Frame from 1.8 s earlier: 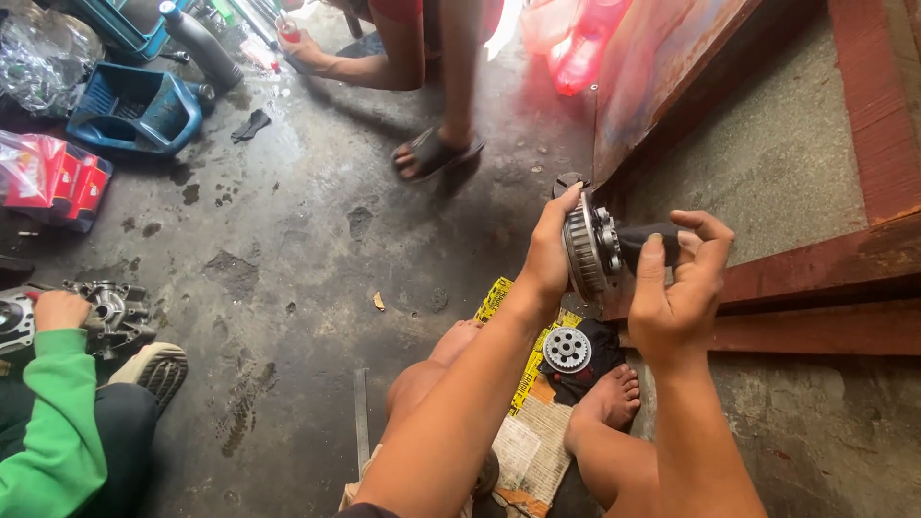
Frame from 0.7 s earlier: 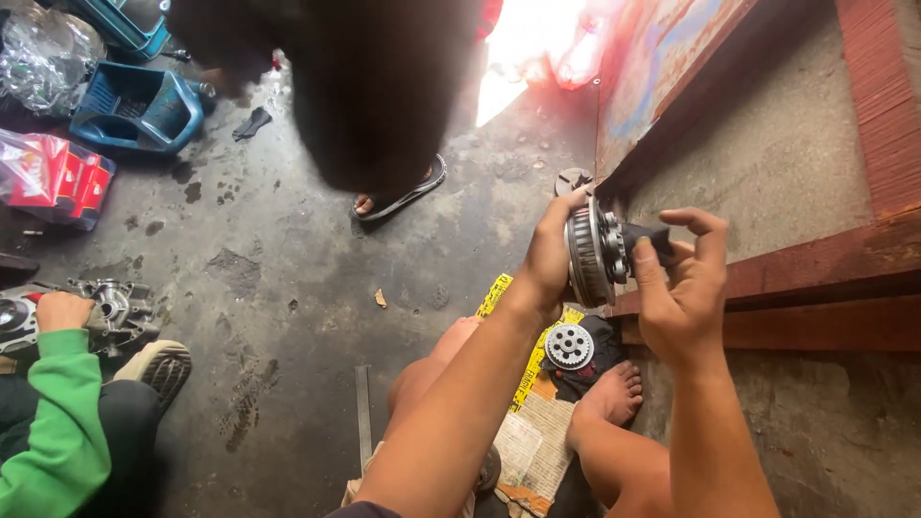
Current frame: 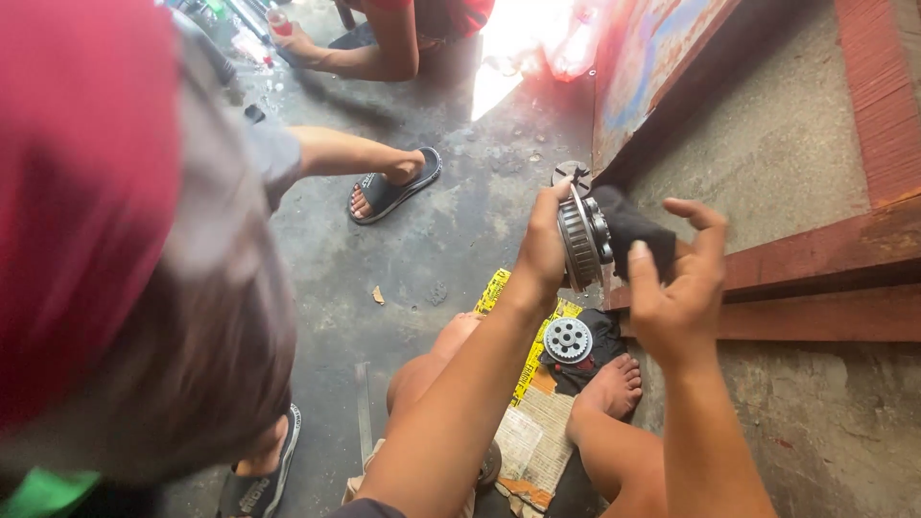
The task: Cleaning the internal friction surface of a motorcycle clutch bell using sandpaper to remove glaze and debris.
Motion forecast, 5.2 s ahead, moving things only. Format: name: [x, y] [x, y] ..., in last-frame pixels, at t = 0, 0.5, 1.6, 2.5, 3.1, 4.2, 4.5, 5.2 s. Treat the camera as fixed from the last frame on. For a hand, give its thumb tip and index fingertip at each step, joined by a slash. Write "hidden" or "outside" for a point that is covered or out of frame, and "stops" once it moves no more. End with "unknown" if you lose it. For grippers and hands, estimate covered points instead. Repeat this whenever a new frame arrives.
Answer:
round ribbed metal clutch assembly: [584, 237] [606, 244] [558, 228] [564, 228] [568, 228] [582, 241] stops
black sandpaper piece: [638, 235] [643, 229] [674, 245] [636, 236] [633, 261] [614, 234] [612, 240] [613, 246]
left hand: [570, 174]/[598, 204] [629, 224]/[604, 188] [531, 174]/[570, 199] [541, 175]/[575, 203] [553, 179]/[577, 198] [561, 187]/[586, 195] [578, 187]/[593, 188] [598, 190]/[595, 189]
right hand: [642, 250]/[669, 201] [664, 250]/[698, 201] [662, 273]/[670, 196] [648, 239]/[677, 209] [677, 210]/[660, 230] [629, 221]/[626, 222] [619, 237]/[617, 212] [631, 242]/[607, 198]

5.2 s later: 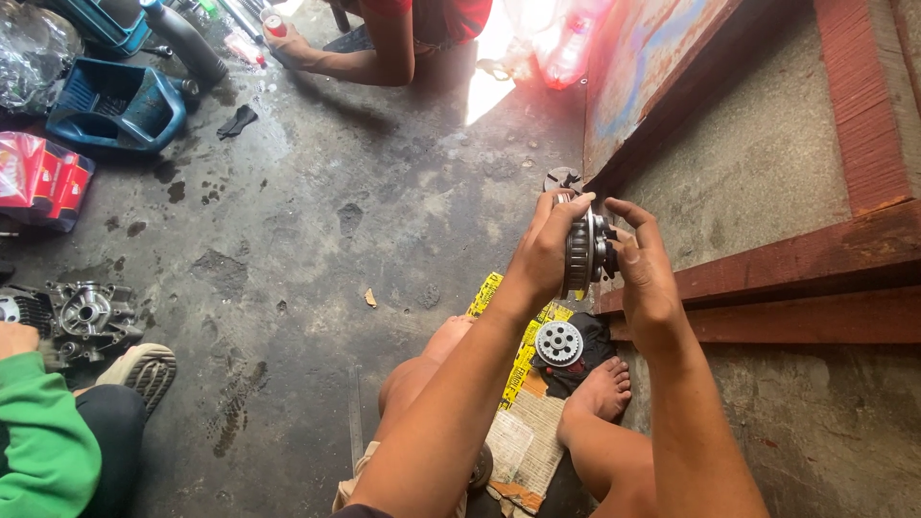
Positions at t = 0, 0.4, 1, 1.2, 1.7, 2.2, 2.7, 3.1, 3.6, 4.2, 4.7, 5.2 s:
round ribbed metal clutch assembly: [586, 245] [581, 241] [586, 235] [588, 234] [584, 230] [562, 214] [589, 224] [599, 222] [573, 214] [591, 219] [589, 222] [560, 207]
black sandpaper piece: [612, 248] [605, 246] [618, 239] [619, 240] [625, 234] [653, 238] [627, 223] [629, 235] [691, 229] [642, 214] [633, 216] [608, 203]
left hand: [597, 192]/[593, 191] [599, 195]/[593, 185] [594, 187]/[589, 206] [598, 193]/[581, 206] [574, 182]/[608, 195] [535, 175]/[576, 164] [581, 186]/[594, 189] [644, 210]/[601, 171] [531, 169]/[597, 172] [578, 199]/[608, 187] [584, 199]/[608, 189] [544, 179]/[565, 161]
right hand: [630, 243]/[605, 200] [619, 250]/[605, 197] [618, 237]/[638, 197] [616, 239]/[635, 199] [641, 227]/[643, 190] [708, 230]/[723, 198] [639, 237]/[647, 205] [652, 239]/[657, 193] [721, 217]/[752, 179] [628, 242]/[655, 207] [619, 234]/[593, 223] [600, 248]/[640, 204]

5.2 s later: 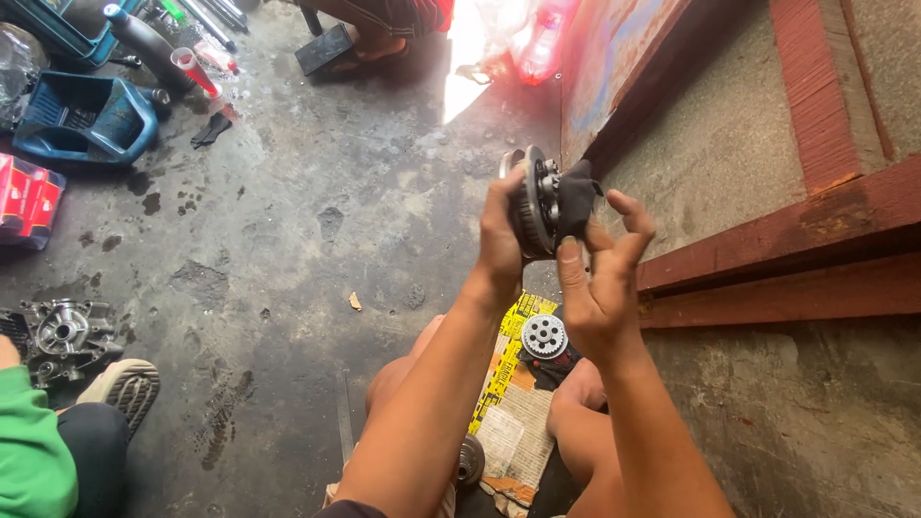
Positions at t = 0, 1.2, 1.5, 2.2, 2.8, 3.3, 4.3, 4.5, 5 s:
round ribbed metal clutch assembly: [534, 204] [561, 220] [572, 232] [507, 199] [559, 239] [542, 222] [575, 238] [576, 245] [516, 200]
black sandpaper piece: [576, 199] [632, 204] [629, 206] [535, 218] [605, 192] [580, 211] [630, 181] [616, 188] [552, 225]
left hand: [515, 177]/[536, 159] [515, 175]/[556, 164] [555, 197]/[586, 185] [467, 156]/[513, 164] [543, 186]/[573, 185] [529, 181]/[549, 219] [559, 188]/[585, 193] [572, 204]/[584, 219] [474, 154]/[525, 170]
right hand: [570, 244]/[606, 199] [640, 213]/[635, 183] [635, 219]/[617, 198] [530, 255]/[511, 245] [627, 216]/[627, 189] [572, 244]/[560, 227] [635, 220]/[643, 199] [629, 225]/[638, 198] [583, 241]/[582, 217]

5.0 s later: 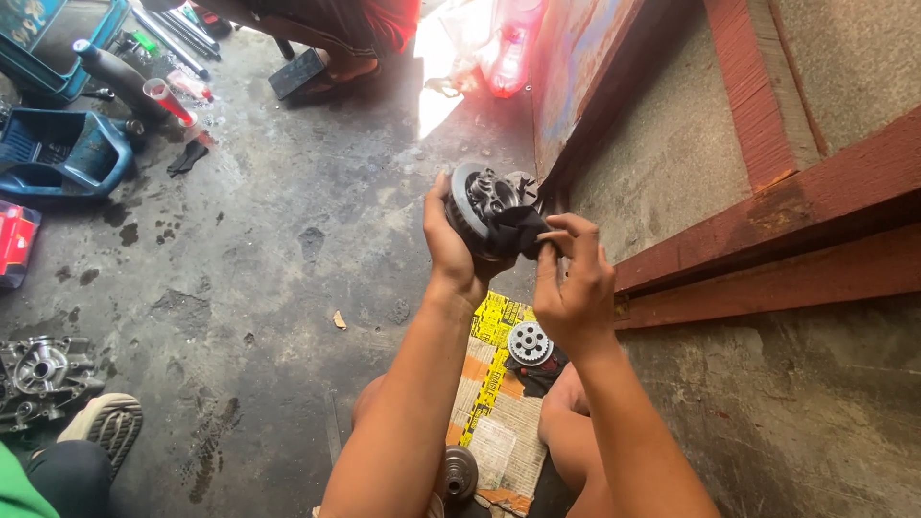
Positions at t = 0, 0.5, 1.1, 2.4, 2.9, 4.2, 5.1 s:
round ribbed metal clutch assembly: [484, 210] [540, 250] [487, 211] [519, 238] [499, 211] [505, 212] [558, 254]
black sandpaper piece: [520, 232] [580, 238] [524, 264] [551, 232] [537, 239] [536, 262] [599, 235]
left hand: [438, 168]/[491, 180] [530, 206]/[552, 234] [438, 169]/[490, 173] [515, 197]/[529, 227] [452, 178]/[494, 169] [463, 169]/[508, 174] [540, 200]/[573, 207]
right hand: [551, 246]/[547, 222] [606, 224]/[602, 206] [540, 249]/[534, 236] [544, 249]/[536, 239] [553, 240]/[552, 224] [562, 240]/[564, 225] [610, 222]/[609, 207]

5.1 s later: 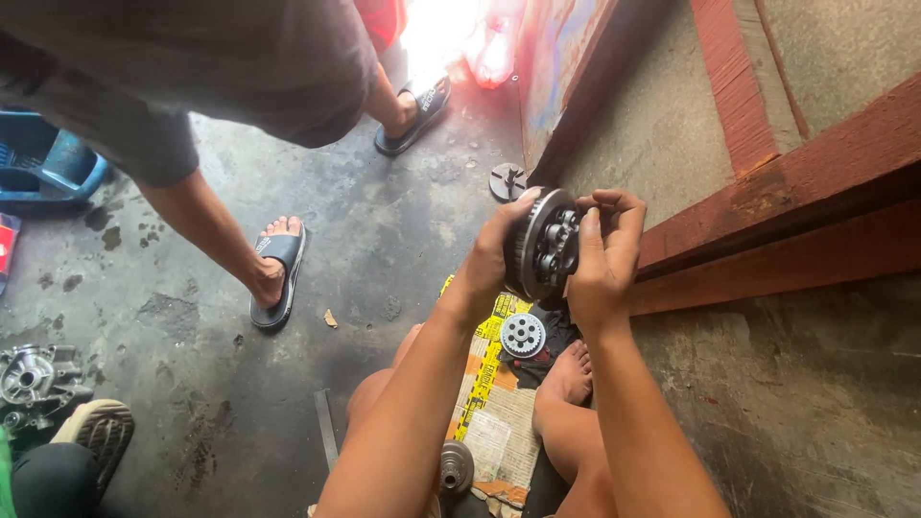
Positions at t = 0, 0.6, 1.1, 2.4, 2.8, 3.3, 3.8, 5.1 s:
round ribbed metal clutch assembly: [543, 246] [500, 224] [530, 241] [538, 240] [533, 244] [509, 238] [500, 215] [526, 237]
black sandpaper piece: [583, 227] [527, 197] [567, 219] [560, 191] [556, 188] [508, 198] [538, 202] [566, 198]
left hand: [524, 192]/[559, 199] [481, 178]/[508, 208] [509, 178]/[552, 202] [522, 189]/[555, 206] [526, 194]/[546, 236] [484, 179]/[517, 210] [456, 161]/[511, 183] [500, 180]/[540, 188]
right hand: [594, 214]/[593, 199] [522, 257]/[530, 231] [601, 221]/[605, 192] [602, 219]/[602, 186] [579, 229]/[581, 194] [518, 255]/[524, 220] [561, 220]/[554, 190] [588, 214]/[578, 204]

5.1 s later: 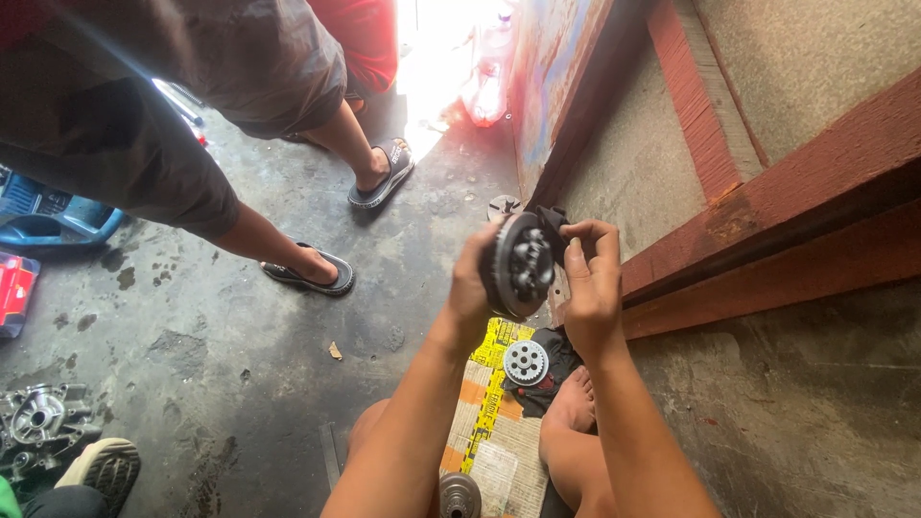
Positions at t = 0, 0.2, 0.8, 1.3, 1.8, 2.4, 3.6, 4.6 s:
round ribbed metal clutch assembly: [518, 265] [525, 279] [486, 241] [491, 241] [536, 276] [513, 271] [518, 259] [514, 270]
black sandpaper piece: [554, 227] [544, 242] [510, 256] [538, 250] [565, 234] [529, 248] [566, 248] [535, 255]
left hand: [491, 213]/[530, 219] [517, 234]/[542, 249] [442, 194]/[490, 207] [443, 202]/[495, 215] [526, 238]/[548, 247] [500, 225]/[522, 255] [491, 220]/[516, 200] [510, 226]/[528, 264]
right hand: [575, 242]/[566, 233] [566, 253]/[558, 238] [535, 264]/[528, 255] [561, 254]/[558, 244] [584, 248]/[576, 240] [534, 273]/[537, 259] [586, 242]/[578, 232] [543, 268]/[540, 254]

